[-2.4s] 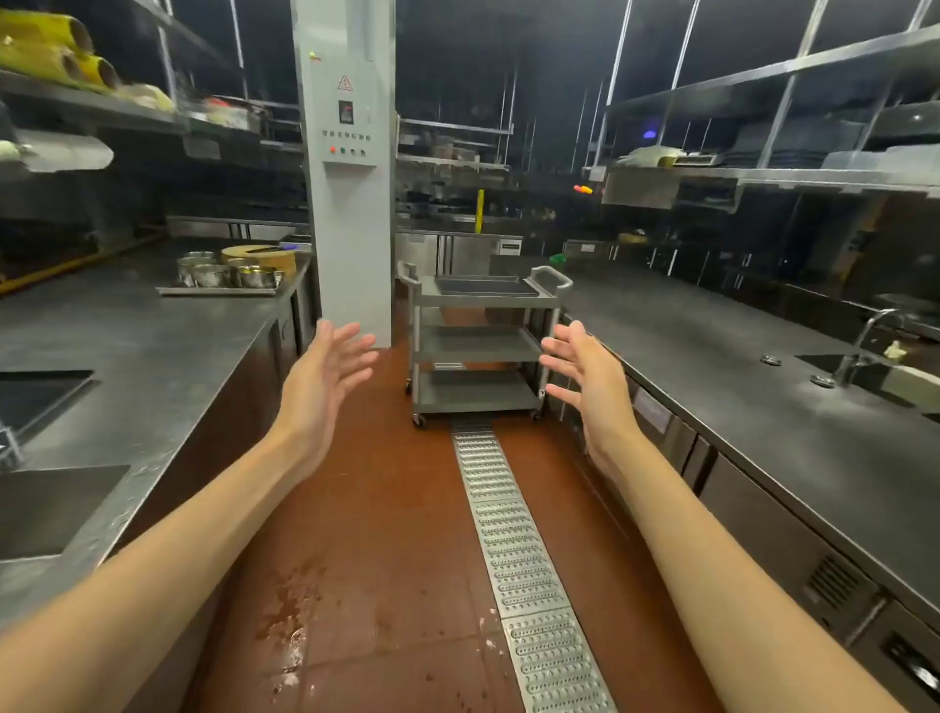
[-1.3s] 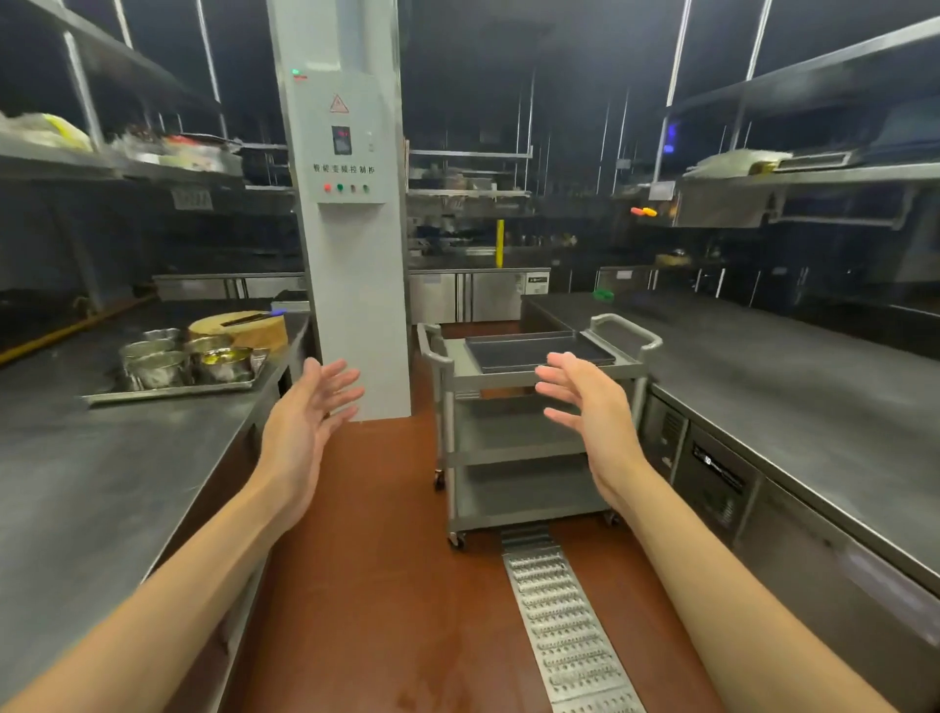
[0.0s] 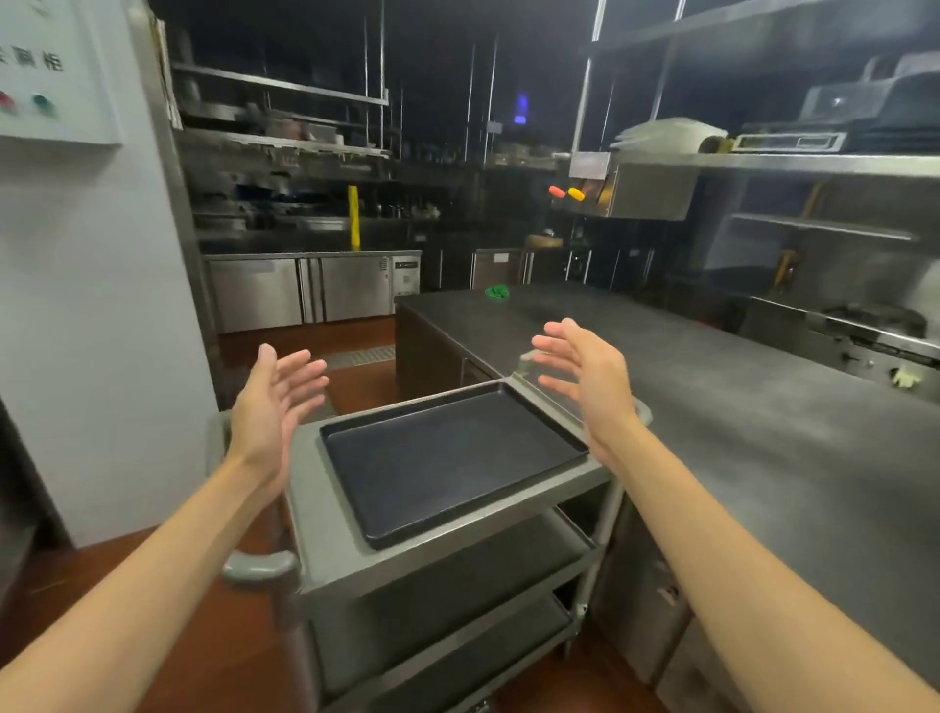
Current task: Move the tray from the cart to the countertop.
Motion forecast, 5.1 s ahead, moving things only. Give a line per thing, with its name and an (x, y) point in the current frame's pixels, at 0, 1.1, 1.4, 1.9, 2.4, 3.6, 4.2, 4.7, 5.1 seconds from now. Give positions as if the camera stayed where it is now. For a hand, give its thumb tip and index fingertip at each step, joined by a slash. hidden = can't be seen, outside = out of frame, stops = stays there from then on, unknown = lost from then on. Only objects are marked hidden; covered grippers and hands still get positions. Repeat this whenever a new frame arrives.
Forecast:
black baking tray: (448, 456) (448, 456) (448, 456) (459, 447) (461, 447) (470, 438) (474, 432) (475, 428) (513, 386)
left hand: (272, 348)/(317, 352) (382, 373)/(389, 383) (385, 413)/(386, 423) (350, 501)/(335, 494) (362, 501)/(341, 495) (476, 494)/(466, 502) (467, 498)/(461, 477) (452, 494)/(464, 466) (477, 437)/(486, 426)
right hand: (563, 323)/(539, 330) (504, 336)/(497, 341) (511, 379)/(508, 382) (563, 433)/(566, 431) (560, 435)/(567, 429) (507, 480)/(509, 480) (520, 470)/(524, 469) (526, 468)/(502, 443) (551, 417)/(536, 410)

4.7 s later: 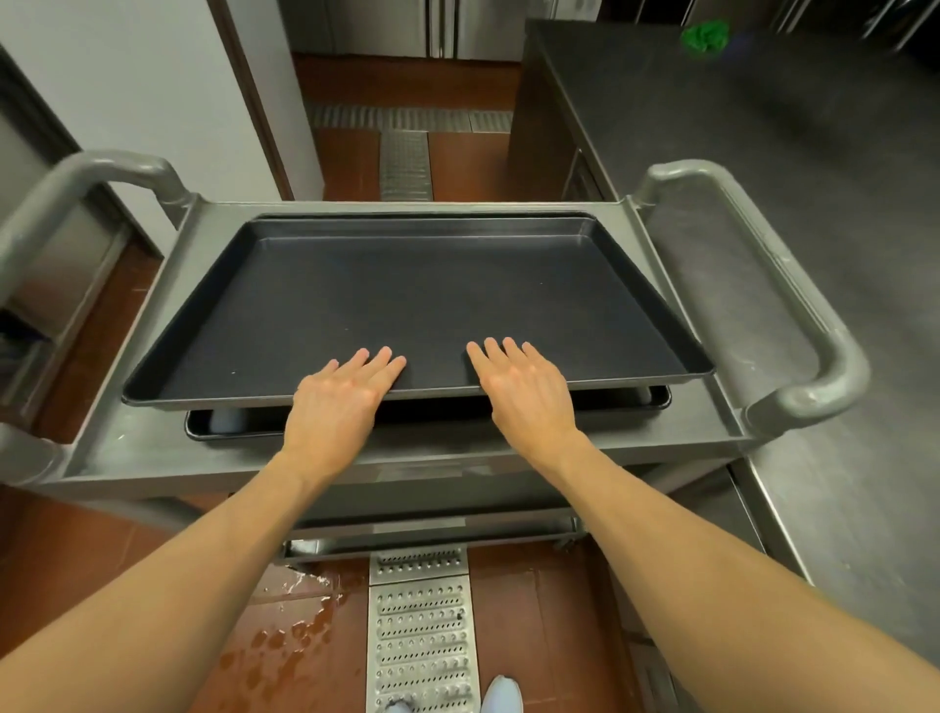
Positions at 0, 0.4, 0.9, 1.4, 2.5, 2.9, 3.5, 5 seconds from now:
black baking tray: (421, 301) (474, 246) outside hidden outside outside outside outside
black baking tray: (429, 412) (429, 412) (429, 412) (429, 412) (429, 412) (429, 412) (429, 412) (417, 319)
left hand: (348, 405)/(387, 363) (369, 338)/(404, 319) (842, 307)/(903, 305) outside outside outside outside (348, 436)/(357, 415)
right hand: (511, 400)/(484, 341) (573, 344)/(545, 315) outside outside outside outside outside (497, 425)/(489, 404)

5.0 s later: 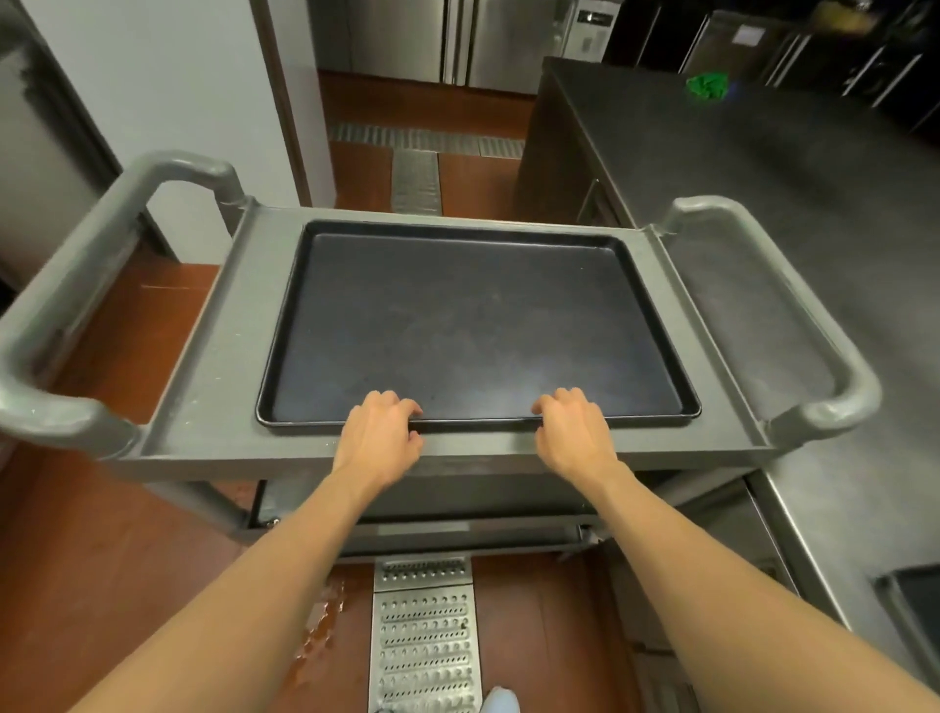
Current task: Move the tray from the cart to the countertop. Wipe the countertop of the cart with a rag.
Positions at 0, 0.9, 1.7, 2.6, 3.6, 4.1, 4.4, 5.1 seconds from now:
black baking tray: (473, 323) (460, 339) (840, 239) outside outside outside outside hidden
left hand: (411, 429)/(416, 410) (361, 438)/(407, 387) (661, 269)/(708, 262) outside outside outside outside unknown
right hand: (548, 425)/(537, 406) (565, 426)/(536, 364) outside outside outside outside outside outside

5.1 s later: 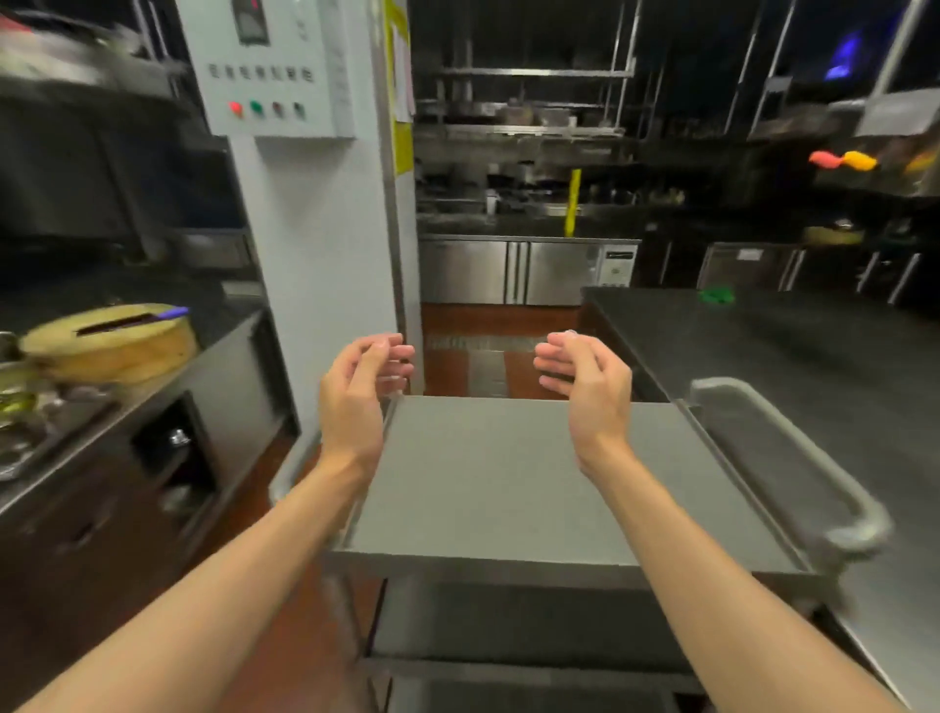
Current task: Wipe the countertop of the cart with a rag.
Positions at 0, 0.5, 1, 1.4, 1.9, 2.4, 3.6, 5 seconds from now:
left hand: (380, 343)/(403, 342) (34, 338)/(88, 337) (157, 272)/(182, 277) (283, 219)/(297, 224) (427, 205)/(438, 210) (509, 199)/(516, 202) (641, 208)/(646, 214) (711, 292)/(725, 295)
right hand: (567, 337)/(541, 343) (247, 314)/(241, 319) (291, 274)/(286, 277) (356, 227)/(354, 228) (464, 216)/(465, 217) (533, 205)/(533, 206) (660, 214)/(660, 215) (707, 294)/(715, 297)

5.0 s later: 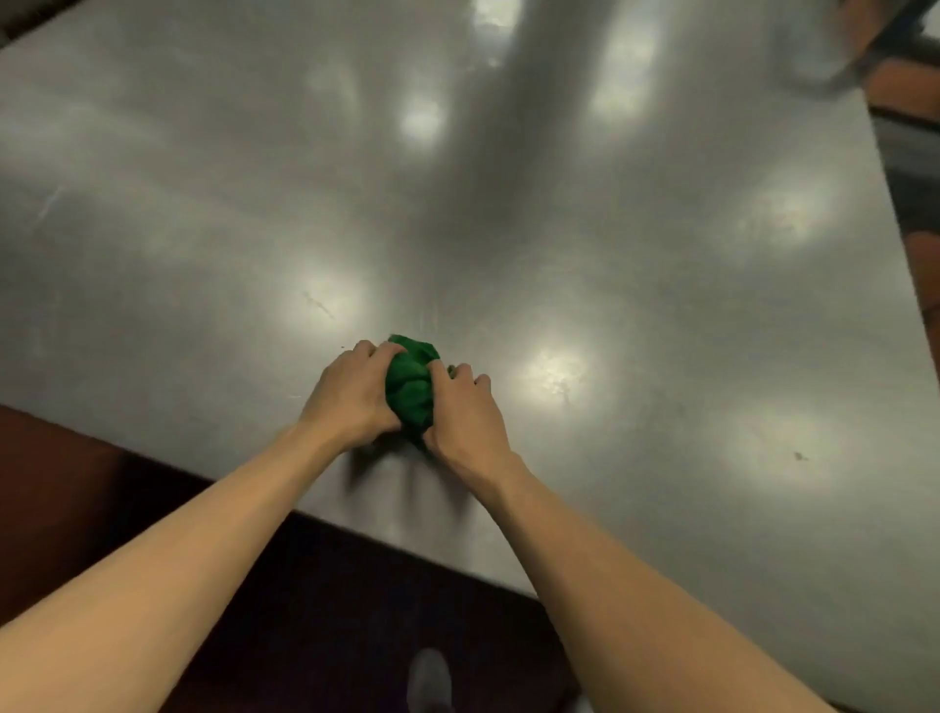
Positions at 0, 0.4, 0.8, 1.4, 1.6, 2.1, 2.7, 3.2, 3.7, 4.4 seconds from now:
green rag: (411, 382) (625, 380) outside hidden outside outside outside outside outside outside
left hand: (410, 416)/(404, 351) (623, 438)/(618, 348) outside unknown
right hand: (427, 422)/(435, 373) (628, 434)/(648, 380) outside unknown

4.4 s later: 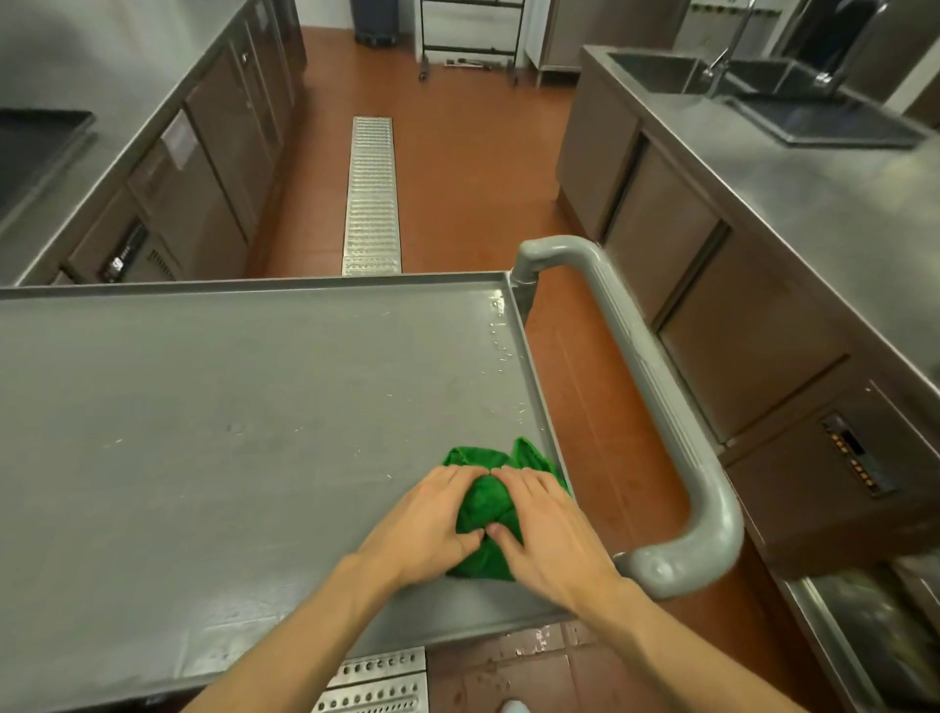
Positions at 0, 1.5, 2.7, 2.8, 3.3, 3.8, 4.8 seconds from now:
green rag: (492, 512) (488, 338) (496, 350) (498, 357) (500, 369) (522, 417) (495, 451)
left hand: (488, 527)/(491, 466) (462, 324)/(466, 293) (494, 347)/(495, 295) (497, 353)/(497, 299) (500, 370)/(501, 321) (520, 421)/(522, 374) (483, 454)/(493, 403)
right hand: (491, 522)/(492, 468) (494, 320)/(478, 290) (506, 340)/(500, 305) (506, 345)/(500, 308) (512, 361)/(505, 325) (535, 411)/(530, 379) (504, 461)/(493, 407)

